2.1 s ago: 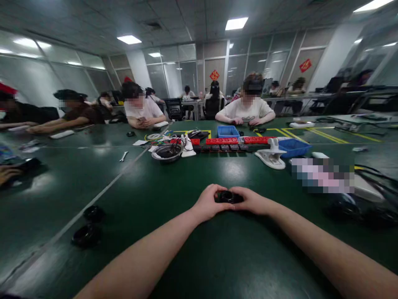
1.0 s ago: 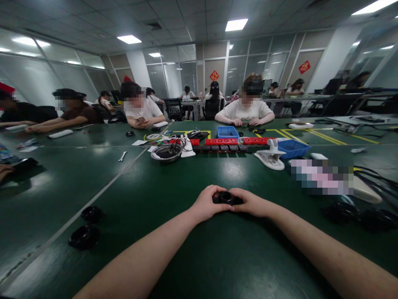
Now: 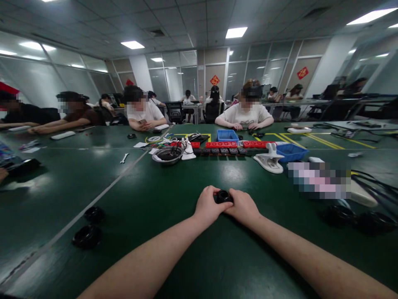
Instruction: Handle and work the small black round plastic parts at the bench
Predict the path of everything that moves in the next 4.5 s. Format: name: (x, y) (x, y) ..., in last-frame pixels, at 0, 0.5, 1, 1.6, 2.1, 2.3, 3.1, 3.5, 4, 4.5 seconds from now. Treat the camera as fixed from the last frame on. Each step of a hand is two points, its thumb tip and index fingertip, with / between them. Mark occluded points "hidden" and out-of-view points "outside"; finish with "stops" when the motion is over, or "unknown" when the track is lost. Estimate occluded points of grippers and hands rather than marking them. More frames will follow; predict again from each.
black round plastic part with raised ring: (223, 197) (226, 200) (227, 201) (226, 199) (227, 201) (227, 201) (227, 200) (223, 197) (228, 203) (228, 203)
left hand: (231, 205)/(221, 194) (231, 211)/(227, 196) (232, 211)/(229, 196) (231, 206)/(224, 193) (230, 211)/(229, 194) (231, 212)/(231, 196) (232, 210)/(226, 195) (228, 204)/(222, 192) (234, 214)/(232, 198) (231, 213)/(232, 197)
right hand: (224, 205)/(230, 202) (230, 214)/(224, 203) (229, 213)/(225, 203) (225, 209)/(230, 202) (231, 213)/(224, 203) (231, 213)/(225, 204) (228, 211)/(230, 204) (223, 207)/(224, 196) (234, 216)/(226, 207) (234, 217)/(225, 206)

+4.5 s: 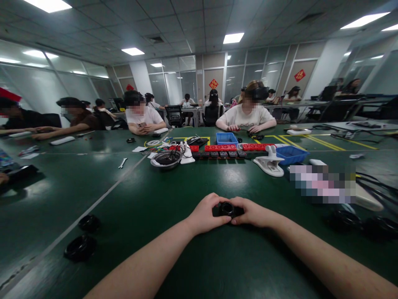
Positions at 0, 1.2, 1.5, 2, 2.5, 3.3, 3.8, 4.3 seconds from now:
left hand: (230, 220)/(232, 203) (230, 218)/(229, 202) (231, 219)/(229, 202) (230, 219)/(229, 202) (230, 214)/(223, 200) (230, 217)/(228, 201) (230, 218)/(228, 201) (231, 216)/(224, 201)
right hand: (234, 224)/(224, 212) (232, 222)/(223, 209) (232, 222)/(223, 209) (232, 221)/(225, 211) (224, 216)/(230, 209) (232, 220)/(224, 210) (231, 220)/(224, 210) (226, 219)/(231, 209)

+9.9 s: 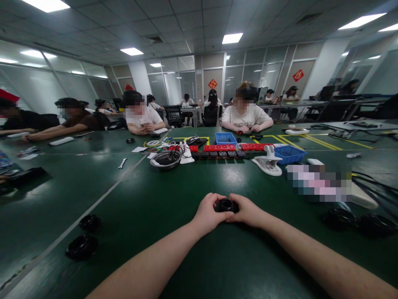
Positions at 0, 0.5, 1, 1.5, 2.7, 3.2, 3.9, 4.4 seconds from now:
right hand: (226, 220)/(229, 208) (228, 221)/(222, 207) (231, 220)/(224, 209) (231, 220)/(225, 210) (231, 219)/(224, 209) (231, 219)/(224, 210) (228, 220)/(228, 208) (227, 222)/(221, 205)

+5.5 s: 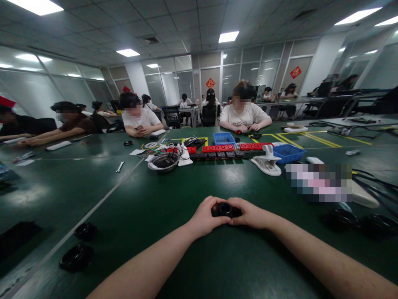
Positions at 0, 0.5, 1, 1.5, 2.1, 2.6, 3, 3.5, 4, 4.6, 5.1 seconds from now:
right hand: (230, 224)/(224, 213) (226, 221)/(228, 210) (227, 222)/(218, 206) (231, 220)/(222, 210) (230, 221)/(220, 208) (229, 223)/(222, 210) (223, 214)/(229, 209) (229, 221)/(222, 211) (230, 221)/(222, 211) (230, 223)/(224, 211) (224, 221)/(229, 212)

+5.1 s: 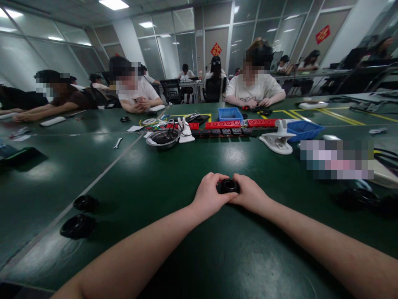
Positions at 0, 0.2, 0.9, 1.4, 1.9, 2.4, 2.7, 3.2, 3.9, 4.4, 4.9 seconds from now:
right hand: (227, 197)/(233, 189) (227, 201)/(224, 183) (239, 200)/(228, 190) (239, 200)/(228, 189) (228, 199)/(233, 188) (236, 201)/(228, 191) (236, 200)/(228, 192) (235, 200)/(228, 191) (225, 195)/(231, 188) (236, 200)/(230, 191) (236, 201)/(227, 189)

